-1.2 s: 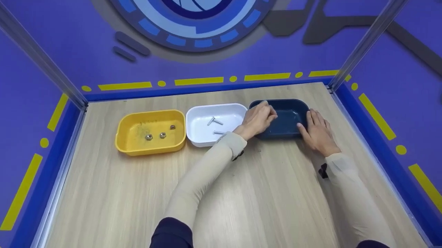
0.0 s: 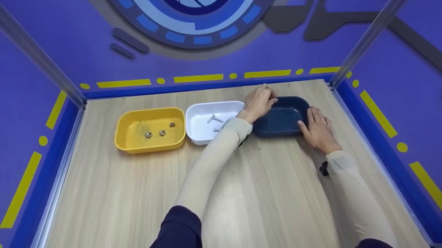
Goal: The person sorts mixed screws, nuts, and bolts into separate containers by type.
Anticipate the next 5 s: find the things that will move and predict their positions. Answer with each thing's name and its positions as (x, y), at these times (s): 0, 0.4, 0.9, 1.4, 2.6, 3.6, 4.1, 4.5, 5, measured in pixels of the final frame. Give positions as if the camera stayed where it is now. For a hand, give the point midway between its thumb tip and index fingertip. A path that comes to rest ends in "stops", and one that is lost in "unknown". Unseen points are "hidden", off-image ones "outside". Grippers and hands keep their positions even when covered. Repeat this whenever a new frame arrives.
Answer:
left hand: (278, 101) (278, 104) (277, 112) (274, 119) (270, 146) (261, 152) (264, 153) (264, 154) (266, 155)

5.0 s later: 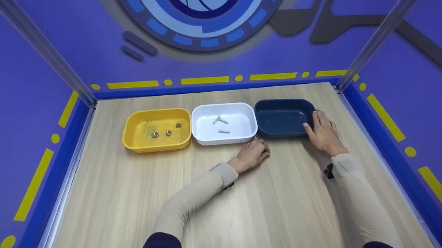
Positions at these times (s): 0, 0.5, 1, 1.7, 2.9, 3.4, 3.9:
left hand: (271, 157) (279, 152) (288, 146) (293, 129) (289, 98) (290, 97) (290, 105)

